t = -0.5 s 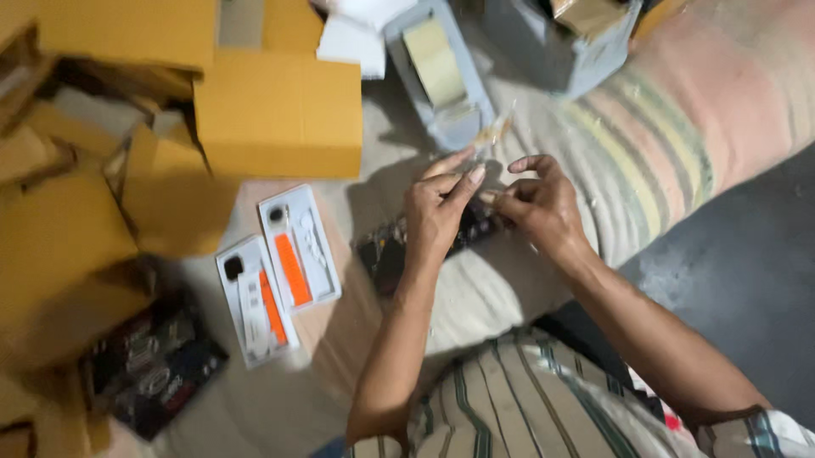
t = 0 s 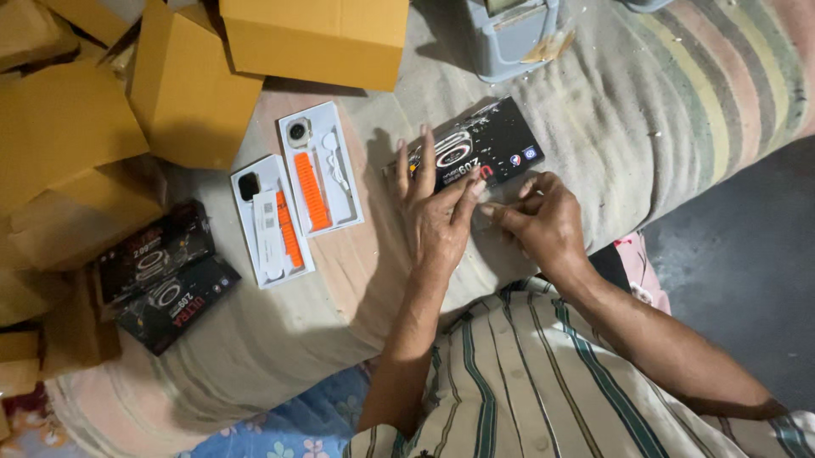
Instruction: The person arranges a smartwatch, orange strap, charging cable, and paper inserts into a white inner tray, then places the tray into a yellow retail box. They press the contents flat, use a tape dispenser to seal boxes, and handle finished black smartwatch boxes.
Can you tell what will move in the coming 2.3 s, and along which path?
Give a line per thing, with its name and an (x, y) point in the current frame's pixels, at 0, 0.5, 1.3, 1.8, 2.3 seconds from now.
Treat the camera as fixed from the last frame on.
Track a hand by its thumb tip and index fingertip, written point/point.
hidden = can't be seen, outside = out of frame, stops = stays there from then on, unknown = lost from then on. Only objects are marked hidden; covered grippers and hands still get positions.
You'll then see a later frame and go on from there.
piece of clear tape: (488, 197) (482, 192) (483, 199) (484, 201) (456, 170)
left hand: (479, 184)/(480, 168) (474, 179)/(469, 157) (477, 155)/(443, 120) (459, 223)/(458, 150) (424, 197)/(424, 177)
right hand: (491, 209)/(522, 198) (488, 202)/(514, 196) (485, 206)/(516, 196) (495, 211)/(521, 192) (466, 166)/(504, 143)

